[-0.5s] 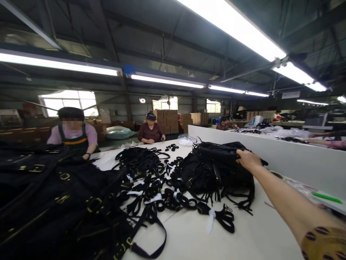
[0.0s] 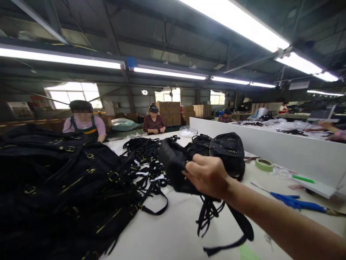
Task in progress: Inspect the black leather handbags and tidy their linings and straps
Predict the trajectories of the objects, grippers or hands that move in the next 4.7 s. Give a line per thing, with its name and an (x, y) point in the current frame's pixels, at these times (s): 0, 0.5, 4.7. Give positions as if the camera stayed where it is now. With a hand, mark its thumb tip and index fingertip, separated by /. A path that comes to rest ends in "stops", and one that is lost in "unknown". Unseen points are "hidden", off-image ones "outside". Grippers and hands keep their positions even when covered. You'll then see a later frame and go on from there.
black leather handbag: (187, 170) outside outside
right hand: (188, 168)/(194, 173) outside outside

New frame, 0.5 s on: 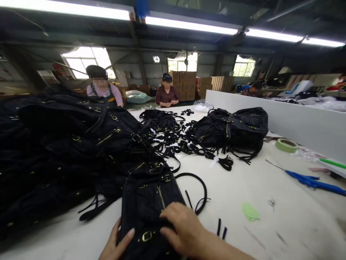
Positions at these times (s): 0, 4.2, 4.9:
black leather handbag: (151, 213) (158, 227) (160, 216)
left hand: (131, 222)/(123, 216) (113, 224)/(104, 234) (121, 202)/(103, 222)
right hand: (161, 235)/(159, 221) (176, 244)/(168, 252) (199, 182)/(201, 194)

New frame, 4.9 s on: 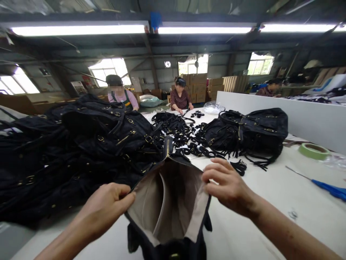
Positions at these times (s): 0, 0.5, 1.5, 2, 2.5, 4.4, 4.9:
black leather handbag: (170, 209) (192, 246) (189, 221) (182, 225) (174, 229) hidden hidden
right hand: (207, 181)/(209, 193) (182, 193)/(186, 195) (155, 247)/(164, 237) (209, 186)/(207, 190) (185, 209)/(181, 207) (268, 217)/(269, 217) (267, 221)/(270, 219)

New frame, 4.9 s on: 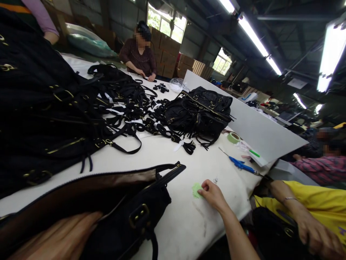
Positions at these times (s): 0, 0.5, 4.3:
black leather handbag: hidden (96, 229) outside
small green sticker: (198, 190) (202, 178) hidden
right hand: (201, 191)/(202, 189) (203, 181)/(202, 179) (143, 225)/(136, 211)

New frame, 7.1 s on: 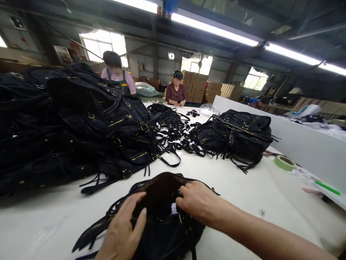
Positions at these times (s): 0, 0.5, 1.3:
black leather handbag: (157, 220) (158, 225) (159, 229)
left hand: (145, 207)/(145, 192) (150, 206)/(153, 193) (152, 204)/(153, 194)
right hand: (182, 202)/(183, 205) (163, 209)/(156, 211) (164, 201)/(160, 202)

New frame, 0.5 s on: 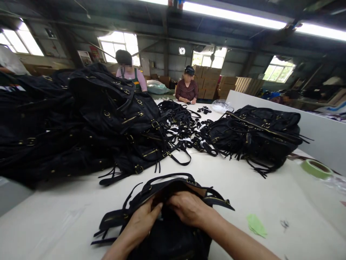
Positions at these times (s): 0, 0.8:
right hand: (173, 208)/(166, 209) (174, 200)/(170, 200)

